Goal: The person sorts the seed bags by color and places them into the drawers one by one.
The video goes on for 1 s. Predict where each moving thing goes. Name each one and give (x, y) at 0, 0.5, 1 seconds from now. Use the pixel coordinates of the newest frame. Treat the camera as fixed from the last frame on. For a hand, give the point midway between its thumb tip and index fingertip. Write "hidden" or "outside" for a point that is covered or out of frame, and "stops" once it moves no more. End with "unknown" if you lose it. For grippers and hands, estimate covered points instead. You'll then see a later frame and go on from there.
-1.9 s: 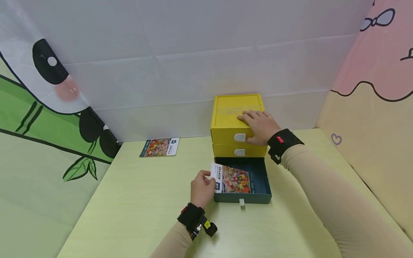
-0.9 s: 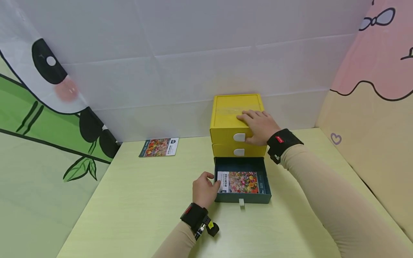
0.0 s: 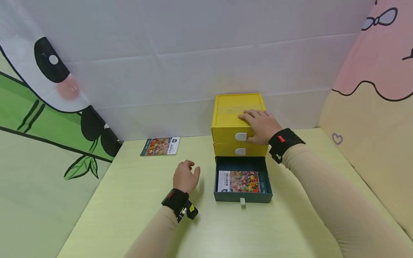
left hand: (191, 165) (176, 155) unknown

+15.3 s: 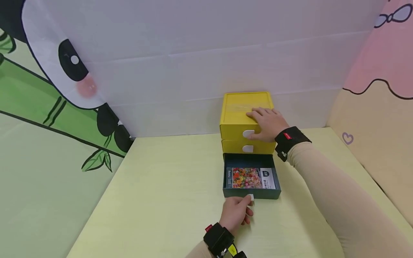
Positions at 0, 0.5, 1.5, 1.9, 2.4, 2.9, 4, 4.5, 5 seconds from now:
dark teal drawer: (252, 177) (252, 177) (247, 171) (247, 168) (248, 165) (248, 162) (249, 160) (249, 160) hidden
left hand: (246, 199) (251, 200) (244, 186) (244, 180) (244, 173) (243, 169) stops

